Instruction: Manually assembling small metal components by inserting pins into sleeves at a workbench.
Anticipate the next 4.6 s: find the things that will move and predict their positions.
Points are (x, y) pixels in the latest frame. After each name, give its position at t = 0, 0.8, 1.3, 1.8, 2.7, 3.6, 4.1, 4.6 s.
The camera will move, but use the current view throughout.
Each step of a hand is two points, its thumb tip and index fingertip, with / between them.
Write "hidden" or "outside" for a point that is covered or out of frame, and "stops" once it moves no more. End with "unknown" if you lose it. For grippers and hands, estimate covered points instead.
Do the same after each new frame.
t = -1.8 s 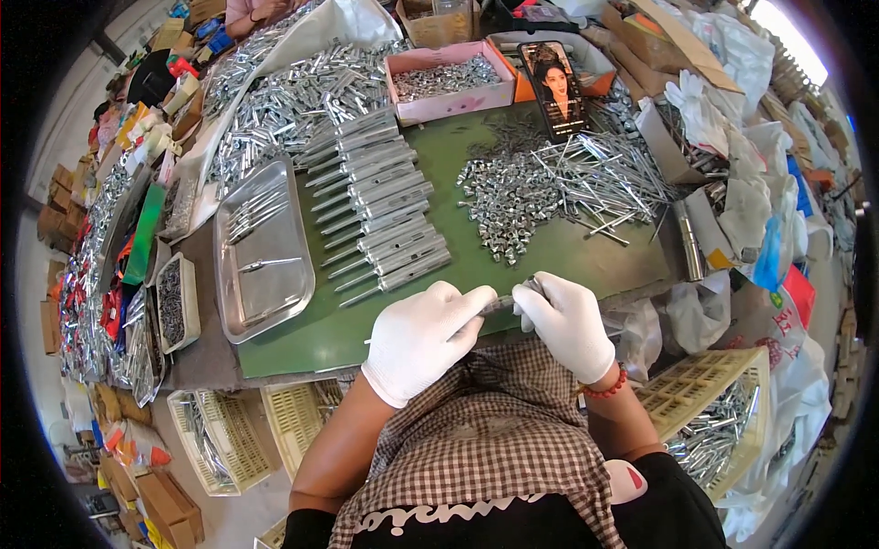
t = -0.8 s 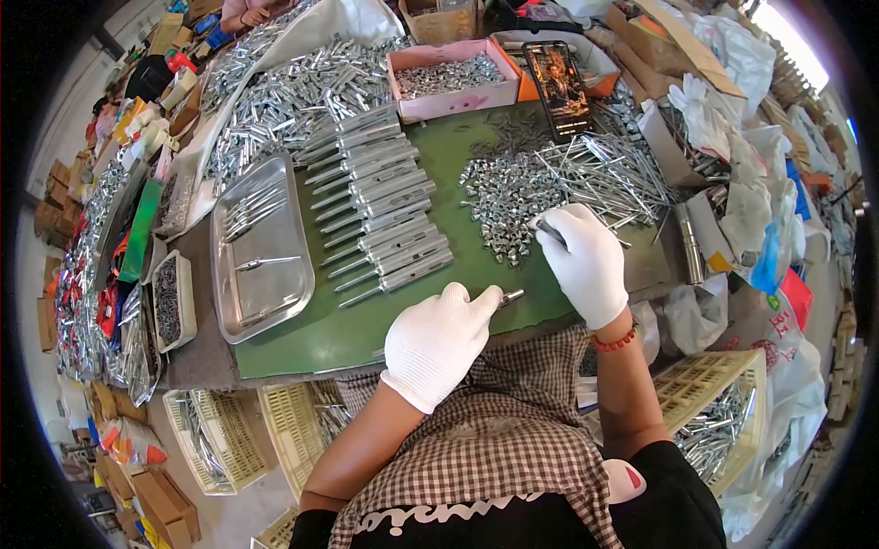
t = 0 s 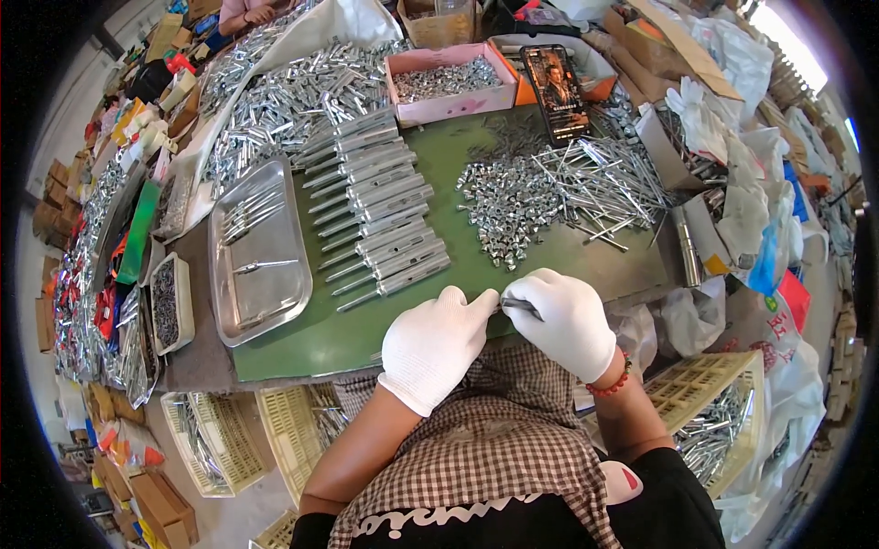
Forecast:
small dark metal hand tool: (522, 306) (555, 246) (528, 311) (524, 303) (541, 285) (532, 280) (528, 275) (526, 285)
metal sleeve with pin: (412, 273) (412, 273) (412, 273) (412, 273) (412, 273) (410, 273) (395, 289) (452, 319)
left hand: (475, 319)/(486, 301) (475, 319)/(486, 304) (477, 321)/(486, 306) (484, 326)/(492, 300) (489, 319)/(481, 313) (414, 303)/(412, 279) (418, 305)/(412, 275) (469, 331)/(469, 303)
right hand: (513, 310)/(512, 300) (544, 248)/(554, 248) (516, 311)/(513, 304) (511, 309)/(517, 301) (551, 247)/(526, 290) (531, 259)/(514, 267) (517, 276)/(491, 260) (513, 288)/(494, 297)

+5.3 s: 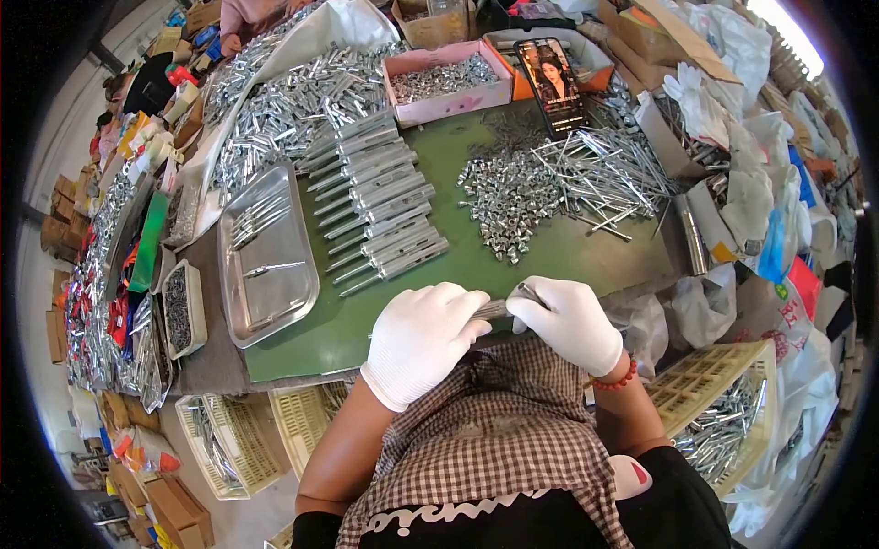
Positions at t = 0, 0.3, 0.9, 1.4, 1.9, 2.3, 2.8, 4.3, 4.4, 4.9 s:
small dark metal hand tool: (532, 294) (548, 284) (564, 223) (533, 293) (541, 247) (543, 253) (548, 262) (533, 294) (544, 283) (535, 275)
left hand: (482, 329)/(482, 299) (474, 320)/(488, 291) (484, 318)/(494, 302) (487, 313)/(492, 298) (485, 315)/(490, 301) (484, 315)/(490, 299) (485, 314)/(491, 299) (488, 319)/(500, 292) (486, 318)/(500, 292) (490, 318)/(492, 303)
right hand: (514, 301)/(514, 307) (525, 294)/(527, 283) (553, 232)/(557, 222) (518, 300)/(521, 288) (532, 252)/(536, 248) (535, 253)/(534, 248) (535, 266)/(537, 261) (522, 299)/(532, 291) (516, 282)/(524, 278) (537, 244)/(513, 282)

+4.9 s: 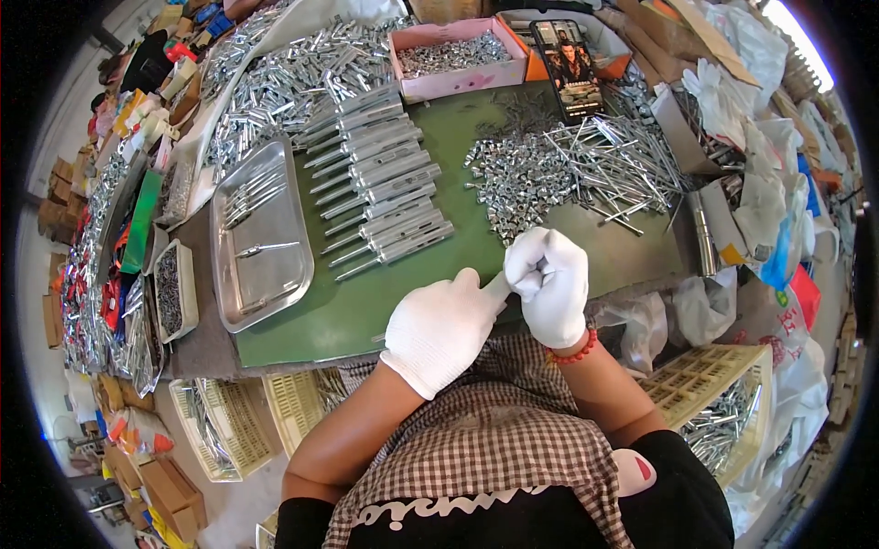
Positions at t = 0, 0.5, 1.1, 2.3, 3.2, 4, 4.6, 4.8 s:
small dark metal hand tool: (541, 265) (581, 254) (549, 253) (543, 275) (538, 287) (571, 206) (571, 230) (571, 234)
metal sleeve with pin: (470, 302) (388, 361) hidden hidden hidden hidden hidden hidden
metal sleeve with pin: (416, 242) (416, 242) (413, 244) (462, 304) (468, 302) stops
left hand: (491, 307)/(494, 291) (413, 358)/(401, 343) (424, 259)/(416, 242) (472, 307)/(494, 285) (484, 305)/(496, 283) stops
right hand: (545, 232)/(517, 272) (605, 224)/(566, 271) (533, 263)/(514, 260) (520, 283)/(530, 286) (525, 291)/(526, 282) (565, 205)/(564, 201) (562, 234)/(567, 230) (562, 234)/(565, 231)

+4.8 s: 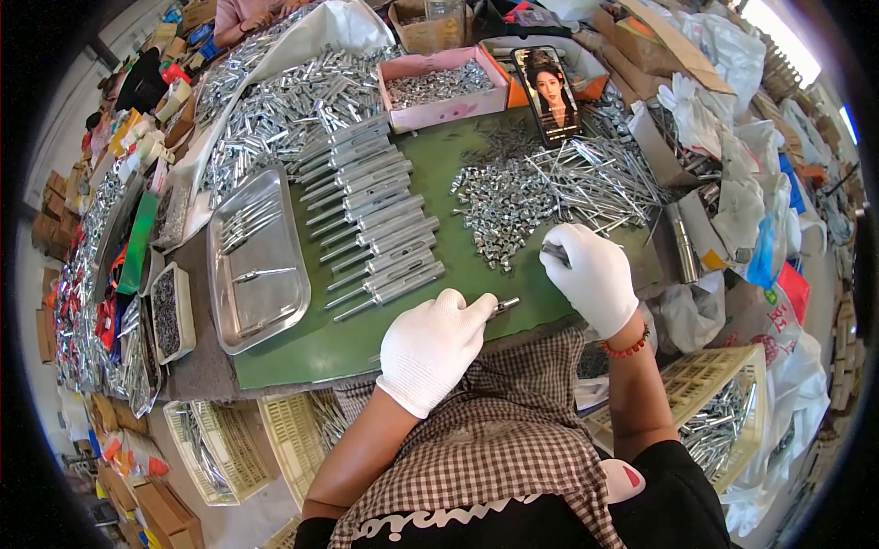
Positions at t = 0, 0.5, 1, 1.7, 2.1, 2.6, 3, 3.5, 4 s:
small dark metal hand tool: (555, 253) (549, 256) (556, 259) (525, 309) (514, 311) (513, 308) (557, 264) (547, 290) (553, 277)
left hand: (475, 324)/(484, 307) (475, 325)/(485, 306) (473, 324)/(483, 307) (475, 323)/(487, 305) (476, 322)/(486, 303) (478, 326)/(489, 299) (479, 324)/(489, 299) (492, 317)/(482, 313) (318, 420)/(309, 405)
right hand: (547, 253)/(548, 250) (542, 256)/(543, 254) (546, 262)/(547, 254) (515, 310)/(512, 304) (513, 314)/(509, 305) (506, 312)/(516, 305) (546, 243)/(529, 278) (558, 249)/(531, 299) (570, 242)/(542, 291)

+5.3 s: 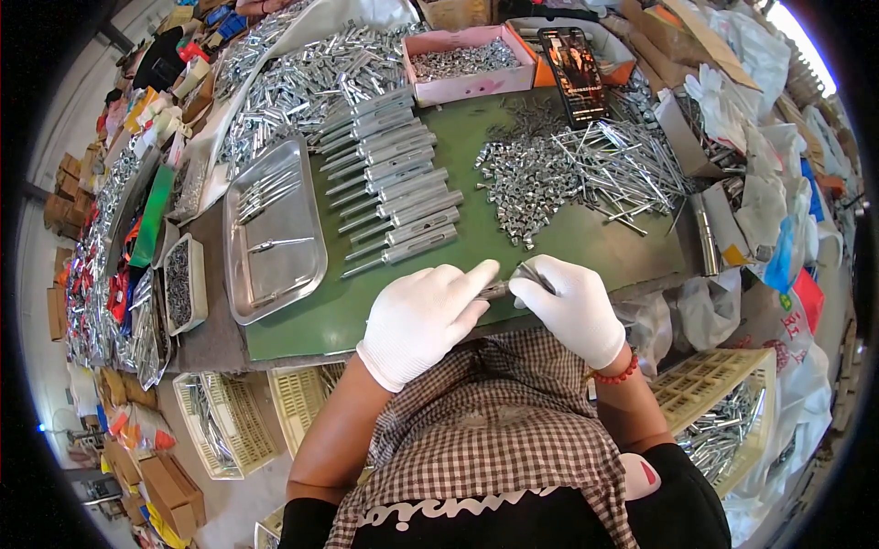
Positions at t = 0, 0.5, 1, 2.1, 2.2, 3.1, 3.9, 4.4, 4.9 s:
small dark metal hand tool: (537, 277) (543, 275) (543, 228) (562, 239) (561, 239) (547, 263) (515, 285) (581, 234) (554, 265)
left hand: (476, 306)/(487, 274) (476, 302)/(495, 282) (485, 302)/(496, 285) (486, 300)/(496, 286) (486, 300)/(496, 286) (486, 301)/(498, 282) (487, 306)/(492, 294) (493, 301)/(502, 277) (502, 297)/(495, 290)
right hand: (517, 281)/(516, 278) (523, 288)/(527, 272) (532, 233)/(536, 223) (554, 241)/(560, 238) (550, 239)/(558, 235) (540, 266)/(533, 254) (522, 286)/(512, 274) (571, 215)/(546, 237) (570, 226)/(539, 261)

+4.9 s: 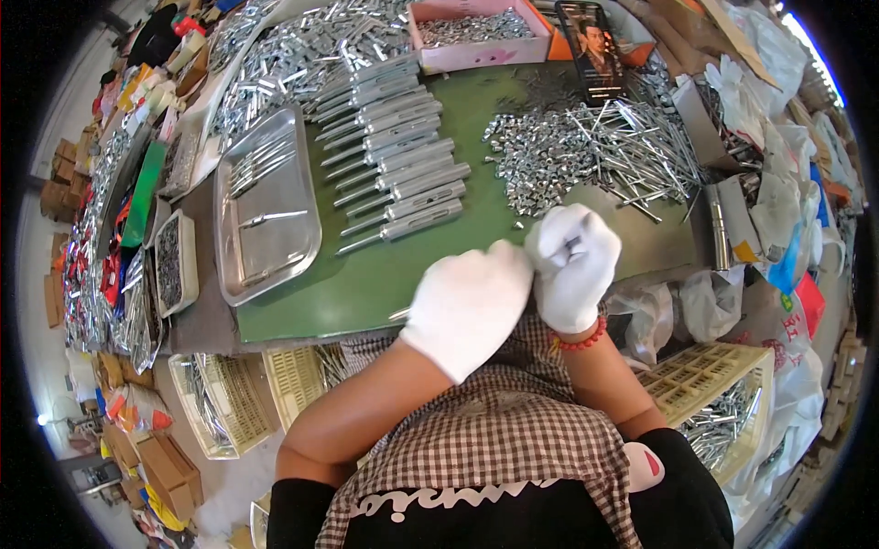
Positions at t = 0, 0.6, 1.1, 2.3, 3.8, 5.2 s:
small dark metal hand tool: (569, 248) (574, 231) (580, 244) (558, 259) (572, 257) (628, 250)
metal sleeve with pin: (420, 221) (420, 221) (429, 239) (474, 276) (487, 273) (441, 236)
left hand: (510, 279)/(503, 271) (343, 353)/(335, 330) (441, 264)/(433, 244) (487, 293)/(482, 262) (484, 284)/(500, 257) (545, 246)/(548, 236)
right hand: (587, 209)/(552, 243) (578, 199)/(557, 221) (568, 245)/(543, 224) (542, 254)/(520, 248) (551, 267)/(554, 253) (603, 242)/(607, 226)

